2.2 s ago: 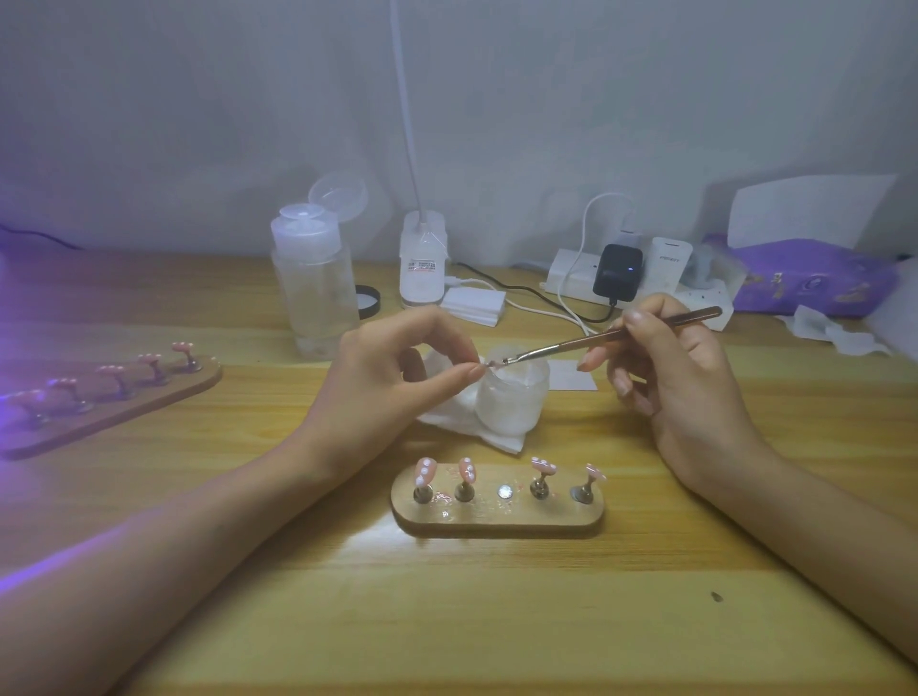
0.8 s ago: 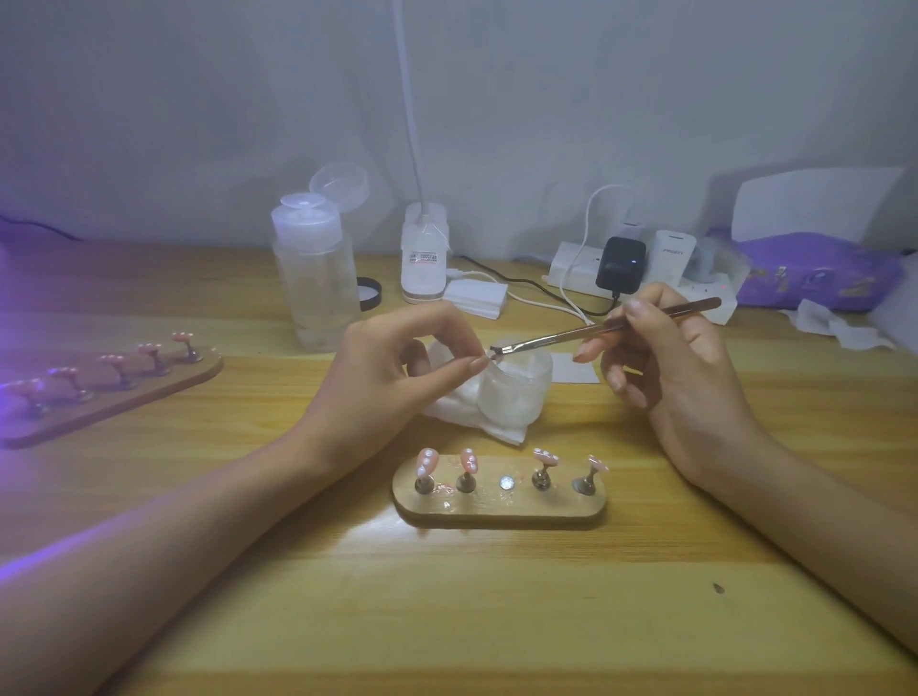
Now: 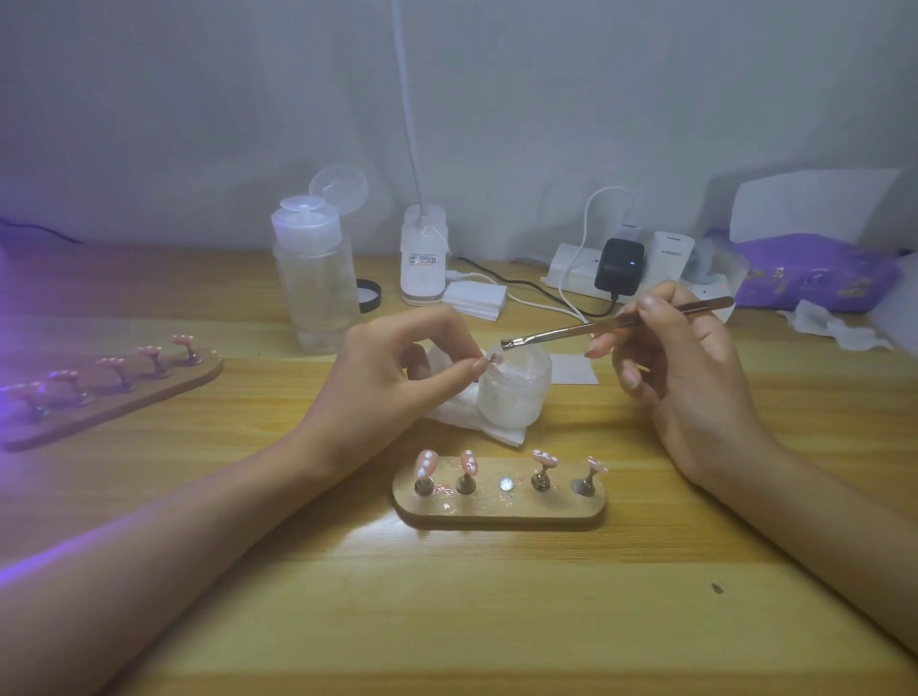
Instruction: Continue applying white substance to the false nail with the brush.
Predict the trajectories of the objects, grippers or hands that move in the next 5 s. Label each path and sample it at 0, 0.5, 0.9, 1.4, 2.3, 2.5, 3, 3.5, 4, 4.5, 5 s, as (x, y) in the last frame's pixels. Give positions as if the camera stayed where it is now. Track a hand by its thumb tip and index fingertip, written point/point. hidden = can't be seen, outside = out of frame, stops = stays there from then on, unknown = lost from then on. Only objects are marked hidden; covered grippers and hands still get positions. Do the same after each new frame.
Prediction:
copper-handled nail brush: (617, 323) (610, 333) (609, 334) (610, 333) (611, 328) (618, 325) (619, 330) (670, 322) (682, 319) (650, 325) (645, 329)
pink dotted false nail on metal peg: (491, 359) (493, 359) (494, 360) (493, 361) (489, 359) (490, 358) (491, 358) (491, 357) (399, 250) (568, 490) (510, 465)
left hand: (480, 367)/(472, 376) (488, 366)/(471, 379) (485, 366)/(472, 379) (484, 369)/(469, 375) (480, 366)/(464, 377) (480, 366)/(465, 379) (482, 367)/(466, 377) (482, 368)/(465, 377) (402, 264)/(402, 269) (584, 496)/(567, 485) (528, 479)/(524, 468)
right hand: (635, 293)/(638, 321) (626, 304)/(632, 329) (622, 305)/(626, 329) (628, 301)/(632, 327) (627, 296)/(632, 325) (637, 293)/(641, 322) (633, 299)/(637, 325) (673, 302)/(669, 305) (698, 301)/(703, 304) (689, 305)/(694, 308) (684, 303)/(690, 309)

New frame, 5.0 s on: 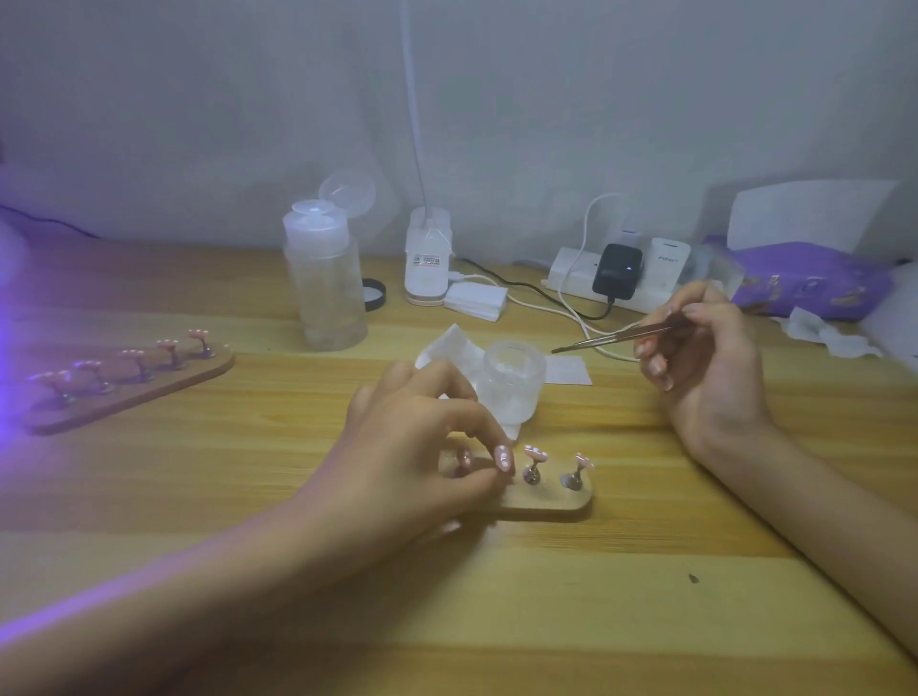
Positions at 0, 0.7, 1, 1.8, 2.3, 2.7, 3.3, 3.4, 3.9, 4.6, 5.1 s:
copper-handled nail brush: (637, 333) (643, 327) (641, 305) (583, 323) (615, 326) (602, 324) stops
pink dotted false nail on metal peg: (534, 462) (524, 353) (519, 301) (471, 334) (484, 352) stops
left hand: (519, 473)/(516, 462) (562, 456)/(540, 477) (523, 303)/(525, 301) (465, 344)/(475, 342) (475, 359)/(470, 359) (478, 366)/(470, 365) stops
right hand: (675, 309)/(679, 315) (680, 306)/(682, 310) (668, 267)/(659, 300) (566, 295)/(580, 328) (635, 292)/(641, 319) (631, 289)/(628, 319) stops

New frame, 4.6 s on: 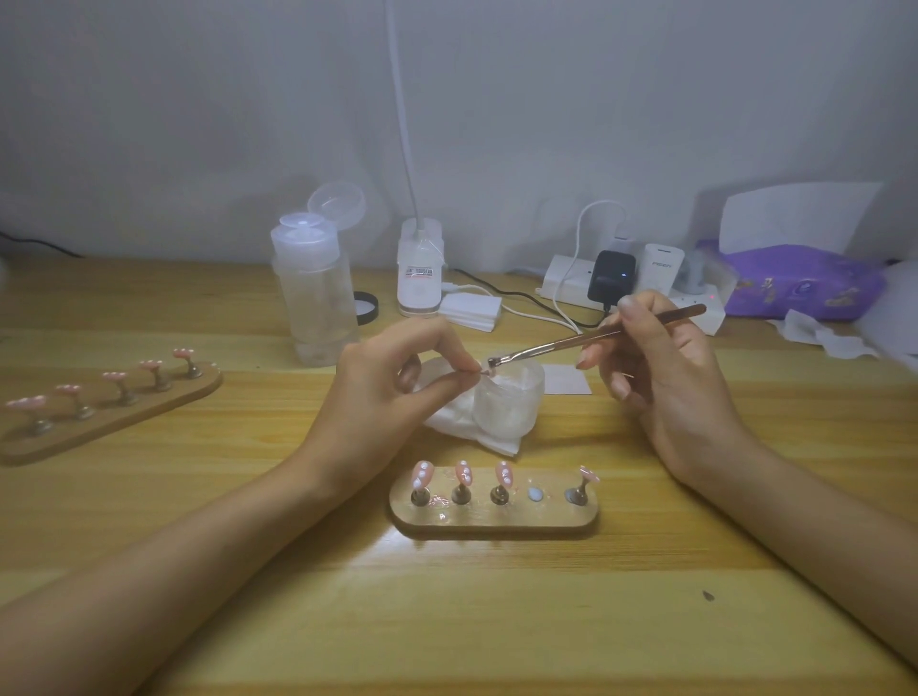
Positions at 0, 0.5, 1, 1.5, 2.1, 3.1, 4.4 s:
right hand: (622, 291)/(622, 328) (623, 294)/(625, 329) (615, 303)/(619, 332) (619, 298)/(621, 331) (569, 311)/(576, 345) (616, 307)/(608, 334) (617, 303)/(612, 334)

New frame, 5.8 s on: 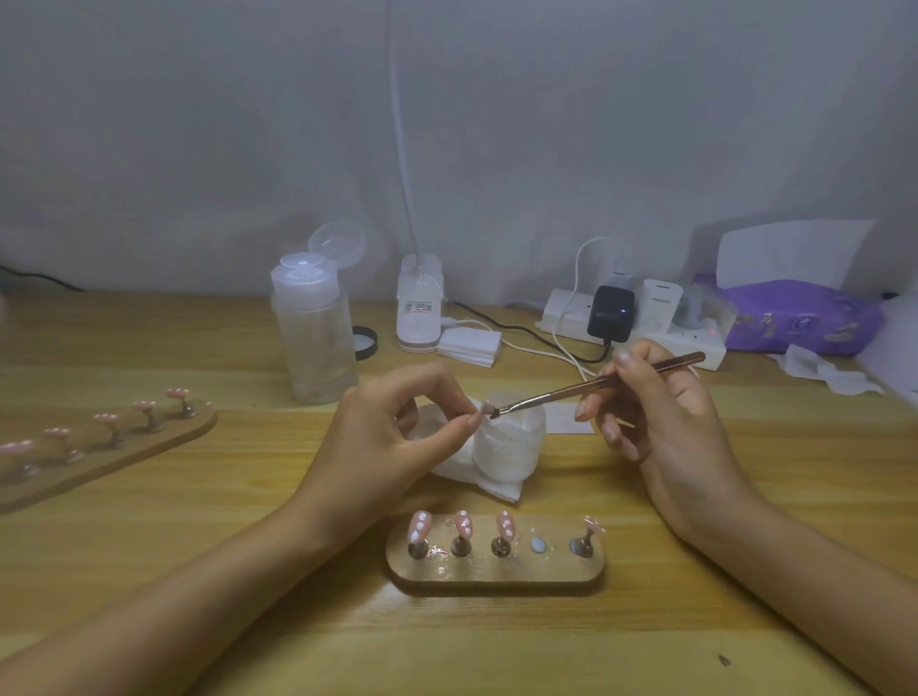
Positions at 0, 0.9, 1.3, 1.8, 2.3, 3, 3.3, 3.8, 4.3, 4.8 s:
copper-handled nail brush: (597, 383) (596, 382) (599, 384) (593, 379) (599, 376) (596, 380) (597, 381) (598, 385) (668, 356) (686, 368)
right hand: (619, 346)/(613, 376) (617, 345)/(617, 378) (616, 347)/(615, 377) (624, 338)/(616, 372) (621, 337)/(619, 368) (619, 343)/(616, 376) (620, 344)/(620, 377) (616, 347)/(614, 380) (682, 318)/(684, 348) (694, 344)/(688, 357)

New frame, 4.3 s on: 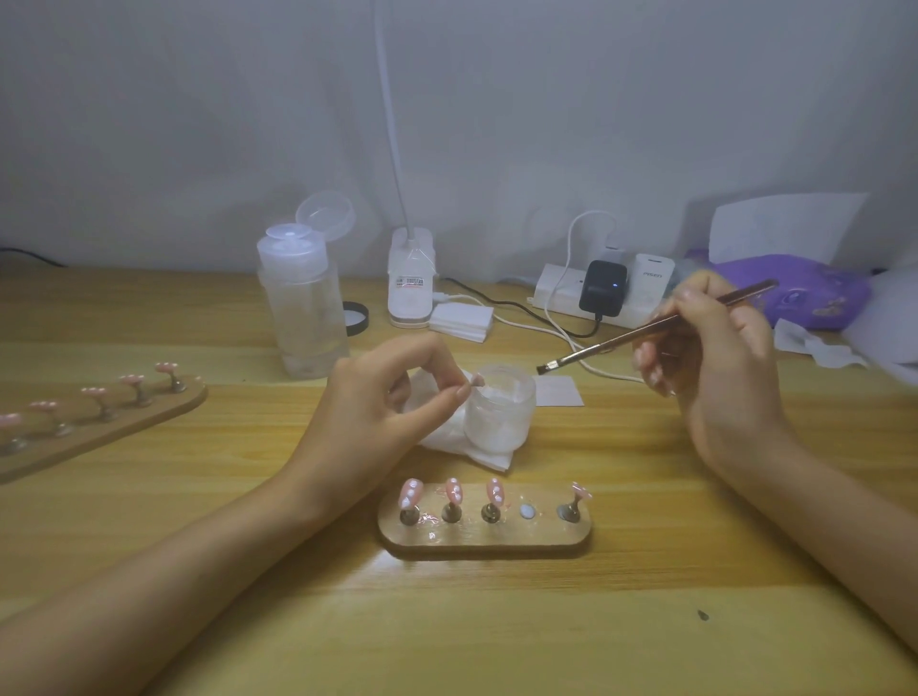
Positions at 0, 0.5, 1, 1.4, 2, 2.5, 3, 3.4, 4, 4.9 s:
copper-handled nail brush: (657, 327) (674, 339) (578, 356) (581, 355) (587, 355) (600, 353) (621, 348) (611, 351) (616, 349) (597, 343)
pink dotted false nail on metal peg: (475, 382) (476, 383) (478, 384) (476, 383) (476, 383) (473, 373) (571, 461) (563, 506) (549, 502) (530, 496)
pink dotted false nail on metal peg: (578, 499) (578, 499) (578, 499) (578, 499) (578, 499) (578, 499) (578, 499) (578, 499) (578, 500) (454, 336)
left hand: (472, 390)/(454, 404) (468, 392)/(454, 402) (469, 395)/(459, 398) (467, 393)/(460, 398) (467, 396)/(456, 400) (463, 385)/(461, 389) (588, 480)/(574, 467) (578, 524)/(558, 511) (601, 510)/(575, 467) (472, 353)/(455, 352)
right hand: (672, 290)/(673, 318) (683, 315)/(677, 327) (602, 311)/(592, 353) (609, 312)/(599, 349) (611, 314)/(606, 353) (624, 315)/(617, 347) (636, 312)/(627, 345) (631, 312)/(621, 344) (631, 315)/(623, 345) (606, 295)/(602, 337)

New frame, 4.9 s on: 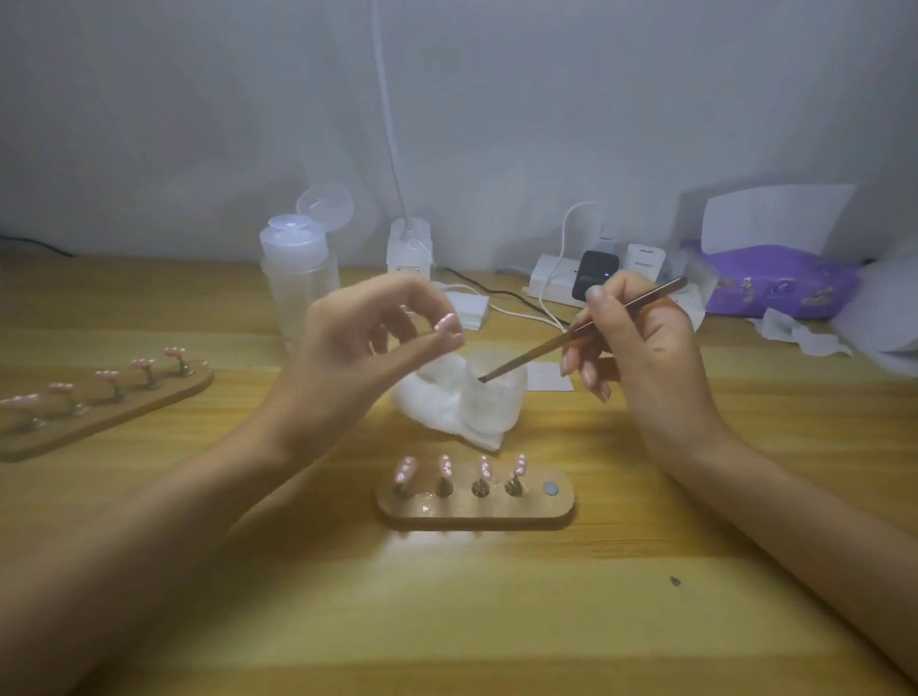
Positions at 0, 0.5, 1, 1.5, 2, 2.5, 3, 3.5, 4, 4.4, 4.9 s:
copper-handled nail brush: (584, 330) (565, 330) (588, 341) (592, 333) (582, 333) (577, 336) (578, 338) (576, 340) (575, 341) (578, 337) (583, 335)
pink dotted false nail on metal peg: (446, 323) (440, 337) (462, 357) (461, 357) (466, 364) stops
left hand: (463, 338)/(447, 337) (448, 347)/(443, 346) (461, 366)/(450, 369) (456, 363)/(451, 367) (456, 372)/(454, 372) stops
right hand: (592, 284)/(588, 325) (553, 297)/(559, 335) (611, 304)/(602, 332) (618, 298)/(607, 326) (607, 298)/(595, 327) (601, 298)/(592, 330) (601, 300)/(595, 331) (595, 302)/(589, 332) (596, 302)/(588, 333) (602, 300)/(596, 330) (606, 299)/(598, 330)

